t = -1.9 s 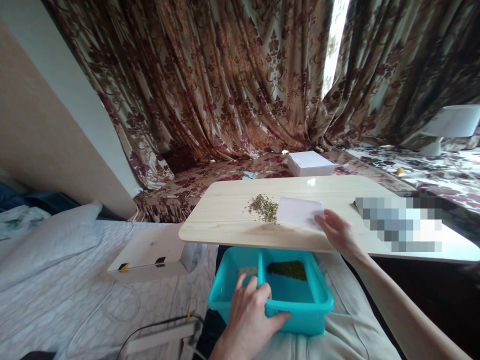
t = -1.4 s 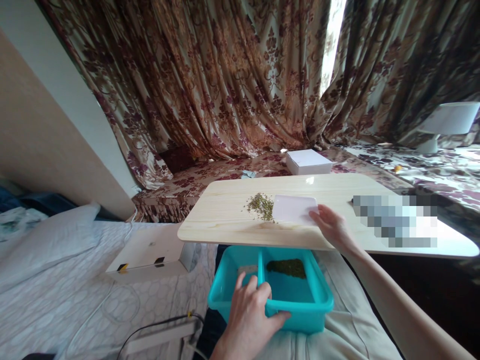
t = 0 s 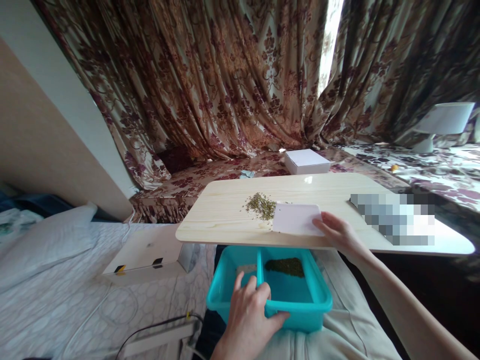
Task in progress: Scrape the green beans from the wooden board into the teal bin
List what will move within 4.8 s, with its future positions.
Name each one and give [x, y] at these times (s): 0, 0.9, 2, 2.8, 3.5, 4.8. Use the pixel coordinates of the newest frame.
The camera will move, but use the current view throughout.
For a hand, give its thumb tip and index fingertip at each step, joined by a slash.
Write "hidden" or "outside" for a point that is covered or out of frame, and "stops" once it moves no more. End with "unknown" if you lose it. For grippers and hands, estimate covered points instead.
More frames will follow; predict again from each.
white plastic scraper card: [296, 219] [293, 214] [290, 220] [268, 214] [318, 206] [300, 208]
teal divided bin: [270, 286] [270, 286] [267, 285] [252, 281] [279, 288] [282, 290]
left hand: [280, 312]/[270, 305] [281, 313]/[270, 304] [275, 309]/[266, 304] [260, 299]/[251, 296] [288, 313]/[275, 302] [292, 319]/[281, 310]
right hand: [311, 218]/[312, 223] [306, 213]/[306, 217] [304, 218]/[305, 223] [280, 213]/[281, 216] [334, 209]/[332, 209] [314, 208]/[311, 209]

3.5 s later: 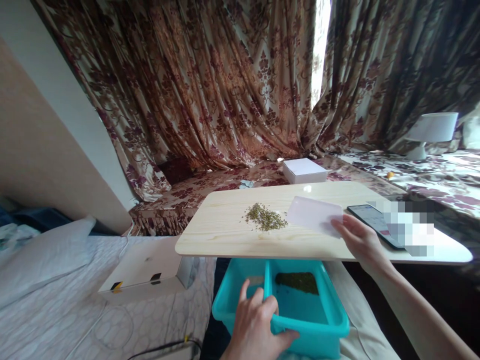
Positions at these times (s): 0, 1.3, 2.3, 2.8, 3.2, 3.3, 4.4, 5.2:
white plastic scraper card: [314, 216] [298, 218] [300, 225] [293, 229] [299, 235] [300, 227] [294, 233] [306, 215]
left hand: [290, 331]/[276, 319] [295, 338]/[282, 328] [289, 332]/[276, 326] [285, 330]/[273, 322] [285, 328]/[273, 323] stops
right hand: [330, 220]/[328, 219] [311, 218]/[309, 220] [313, 224]/[313, 226] [308, 227]/[306, 230] [315, 233]/[311, 235] [315, 227]/[312, 230] [308, 231]/[308, 236] [320, 219]/[320, 217]

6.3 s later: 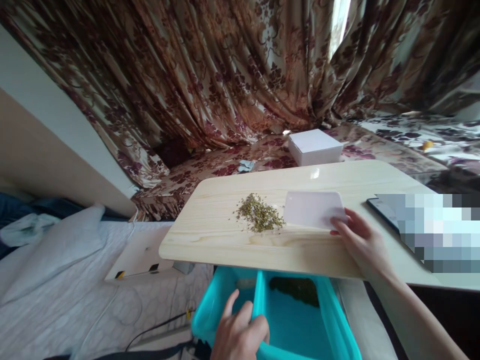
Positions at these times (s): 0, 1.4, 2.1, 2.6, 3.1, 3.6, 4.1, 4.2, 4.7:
white plastic scraper card: [314, 209] [313, 209] [306, 210] [304, 212] [302, 212] stops
teal divided bin: [275, 318] [262, 330] [273, 327] stops
left hand: [280, 347]/[260, 341] outside outside/[259, 352] outside/[258, 349] outside/[256, 352] outside/[258, 353] outside/[258, 356] stops
right hand: [330, 217]/[333, 211] [331, 218]/[331, 212] [323, 216]/[321, 210] [323, 218]/[320, 210] [319, 219]/[318, 211] [317, 220]/[317, 213] [322, 220]/[320, 213] [322, 220]/[320, 213] [317, 220]/[318, 214]

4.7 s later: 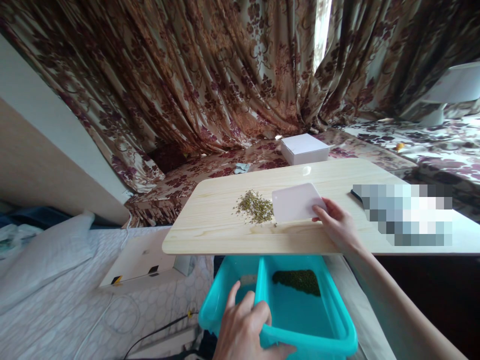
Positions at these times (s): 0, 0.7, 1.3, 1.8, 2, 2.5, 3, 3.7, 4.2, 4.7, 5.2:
white plastic scraper card: [296, 203] [294, 206] [292, 206] [289, 209] [289, 212] [299, 208] [292, 212] [289, 216] [304, 209] [297, 221] [286, 245]
teal divided bin: [276, 305] [274, 305] [270, 304] [269, 304] [266, 303] [266, 304] [266, 305] [268, 299] [283, 297] [291, 298] [294, 295]
left hand: [286, 347]/[265, 329] [279, 343]/[262, 330] [273, 337]/[260, 329] [269, 333]/[258, 327] [266, 332]/[256, 325] [267, 331]/[256, 325] [268, 332]/[257, 325] [271, 323]/[257, 322] [278, 313]/[272, 324] [317, 339]/[283, 321] [319, 337]/[288, 316]
right hand: [311, 206]/[311, 202] [310, 207]/[310, 202] [307, 207]/[308, 204] [306, 209]/[305, 206] [305, 210]/[303, 207] [316, 206]/[314, 203] [308, 209]/[307, 206] [305, 210]/[304, 210] [319, 215]/[320, 213] [313, 232]/[312, 236] [302, 253]/[303, 258]

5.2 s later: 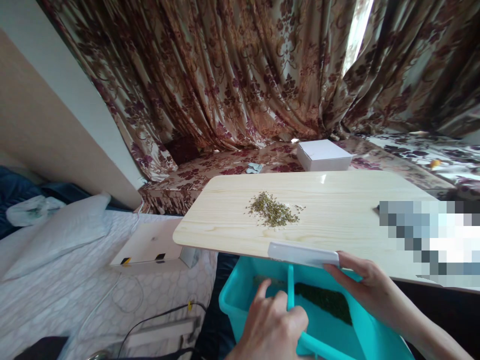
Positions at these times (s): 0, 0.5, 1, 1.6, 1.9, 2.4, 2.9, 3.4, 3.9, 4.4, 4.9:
white plastic scraper card: [303, 255] [314, 227] [298, 234] [316, 219] [325, 205] [316, 208] [328, 212] [325, 212] [329, 218] [347, 225] [343, 228]
teal divided bin: [307, 310] [307, 310] [306, 310] [295, 307] [281, 307] [289, 312] [280, 310] stops
left hand: outside/[298, 331] outside/[296, 334] outside/[296, 333] outside/[279, 330] [290, 341]/[265, 335] [300, 347]/[272, 340] [293, 351]/[266, 335] [285, 345]/[267, 332] [284, 346]/[267, 334] [281, 346]/[266, 335] [280, 344]/[265, 331]
right hand: [322, 267]/[321, 272] [333, 240]/[336, 251] [317, 243]/[318, 254] [334, 227]/[331, 226] [339, 211]/[339, 213] [334, 214]/[331, 214] [345, 217]/[344, 216] [343, 218]/[341, 218] [349, 221]/[346, 220] [368, 230]/[366, 226] [367, 242]/[365, 240]

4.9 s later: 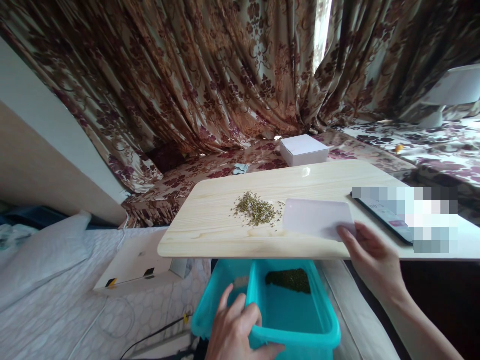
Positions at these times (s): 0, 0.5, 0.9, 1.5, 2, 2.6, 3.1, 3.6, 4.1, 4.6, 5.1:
white plastic scraper card: [317, 218] [295, 214] [294, 214] [300, 215] [298, 223] [300, 215] [295, 214] [293, 215] [291, 214] [284, 234] [275, 233]
teal divided bin: [265, 307] [261, 306] [261, 306] [261, 304] [259, 304] [260, 304] [260, 305] [260, 303] [258, 304] [251, 303] [250, 303]
left hand: [270, 340]/[254, 330] [263, 336]/[250, 328] [264, 335]/[250, 327] [263, 336]/[249, 326] [259, 334]/[247, 327] [262, 335]/[249, 327] [261, 333]/[249, 326] [261, 334]/[248, 327] [259, 333]/[248, 326] [251, 328]/[241, 325] [250, 330]/[242, 325]
right hand: [337, 229]/[336, 227] [312, 221]/[312, 223] [311, 219]/[310, 220] [317, 222]/[316, 221] [313, 230]/[315, 230] [315, 225]/[316, 224] [310, 222]/[311, 221] [307, 222]/[307, 220] [305, 221]/[305, 220] [301, 240]/[299, 240] [293, 238]/[291, 238]

